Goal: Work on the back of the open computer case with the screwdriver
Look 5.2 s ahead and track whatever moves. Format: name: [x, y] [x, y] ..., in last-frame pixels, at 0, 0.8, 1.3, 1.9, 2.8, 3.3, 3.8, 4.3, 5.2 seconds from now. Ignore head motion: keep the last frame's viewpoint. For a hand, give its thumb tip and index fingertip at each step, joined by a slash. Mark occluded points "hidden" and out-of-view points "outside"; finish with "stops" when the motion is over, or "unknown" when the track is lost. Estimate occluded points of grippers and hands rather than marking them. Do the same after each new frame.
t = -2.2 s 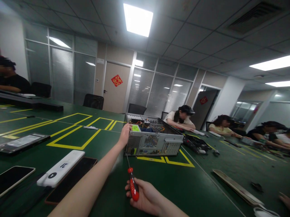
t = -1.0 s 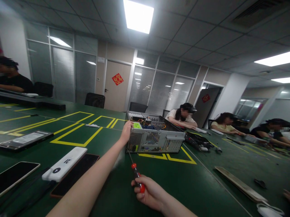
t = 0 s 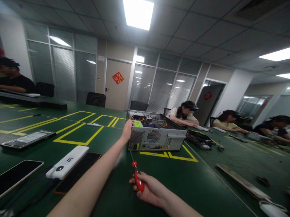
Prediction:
right hand: [135, 173]/[135, 174] [136, 172]/[135, 174] [136, 172]/[136, 173] [142, 168]/[137, 173] [139, 177]/[134, 173] [137, 173]/[138, 177] [138, 188]/[133, 177] [137, 176]/[138, 178] [136, 175]/[135, 176]

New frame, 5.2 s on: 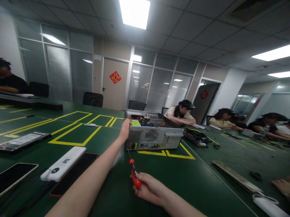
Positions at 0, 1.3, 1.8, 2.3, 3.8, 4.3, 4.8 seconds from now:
right hand: [135, 174]/[134, 175] [142, 167]/[134, 174] [138, 169]/[134, 174] [138, 169]/[135, 175] [138, 170]/[133, 174] [138, 171]/[136, 175] [139, 167]/[134, 173]

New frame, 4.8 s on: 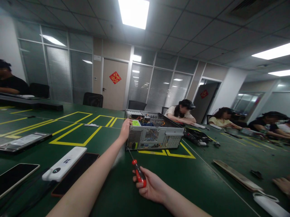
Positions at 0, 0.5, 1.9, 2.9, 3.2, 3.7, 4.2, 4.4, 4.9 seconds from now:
red and black screwdriver: [138, 170] [137, 171] [132, 172] [131, 172] [135, 169] [134, 171] [135, 169] [137, 170] [131, 172]
right hand: [140, 167]/[134, 172] [139, 167]/[132, 173] [135, 181]/[131, 173] [135, 186]/[130, 171] [136, 175]/[134, 176] [137, 178]/[133, 173] [137, 174]/[134, 176] [136, 175]/[135, 174] [138, 183]/[131, 174]

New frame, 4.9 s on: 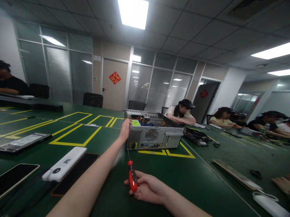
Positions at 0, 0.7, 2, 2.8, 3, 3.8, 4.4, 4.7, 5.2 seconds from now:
red and black screwdriver: [131, 172] [132, 171] [136, 171] stops
right hand: [137, 183]/[131, 174] [136, 178]/[132, 171] [138, 168]/[133, 174] [139, 168]/[133, 174] [139, 167]/[132, 173] [138, 167]/[133, 174] [137, 168]/[137, 173] [140, 165]/[134, 172] [138, 168]/[136, 175]

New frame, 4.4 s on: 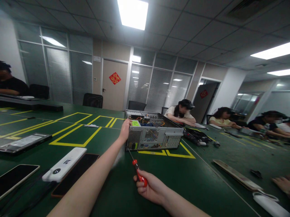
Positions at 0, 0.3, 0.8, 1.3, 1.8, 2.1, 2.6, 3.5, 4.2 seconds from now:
red and black screwdriver: [138, 170] [137, 170] [138, 170] [137, 171] [137, 171] [137, 171] [131, 172] [134, 171] [131, 171]
right hand: [137, 169]/[137, 173] [140, 166]/[134, 173] [138, 168]/[136, 175] [141, 167]/[135, 173] [139, 167]/[134, 174] [139, 168]/[134, 173] [135, 184]/[130, 174] [137, 179]/[132, 173] [136, 182]/[130, 178]

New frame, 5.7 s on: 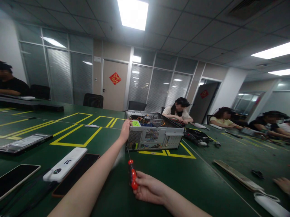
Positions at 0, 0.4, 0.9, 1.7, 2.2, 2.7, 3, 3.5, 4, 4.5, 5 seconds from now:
red and black screwdriver: [132, 171] [135, 170] [136, 170] [132, 172] [135, 170] [134, 172] [136, 171] [139, 169] stops
right hand: [136, 181]/[132, 174] [136, 174]/[136, 174] [136, 173]/[132, 174] [135, 179]/[132, 176] [137, 174]/[137, 174] [135, 173]/[135, 174] [139, 170]/[133, 176] [141, 166]/[137, 173] stops

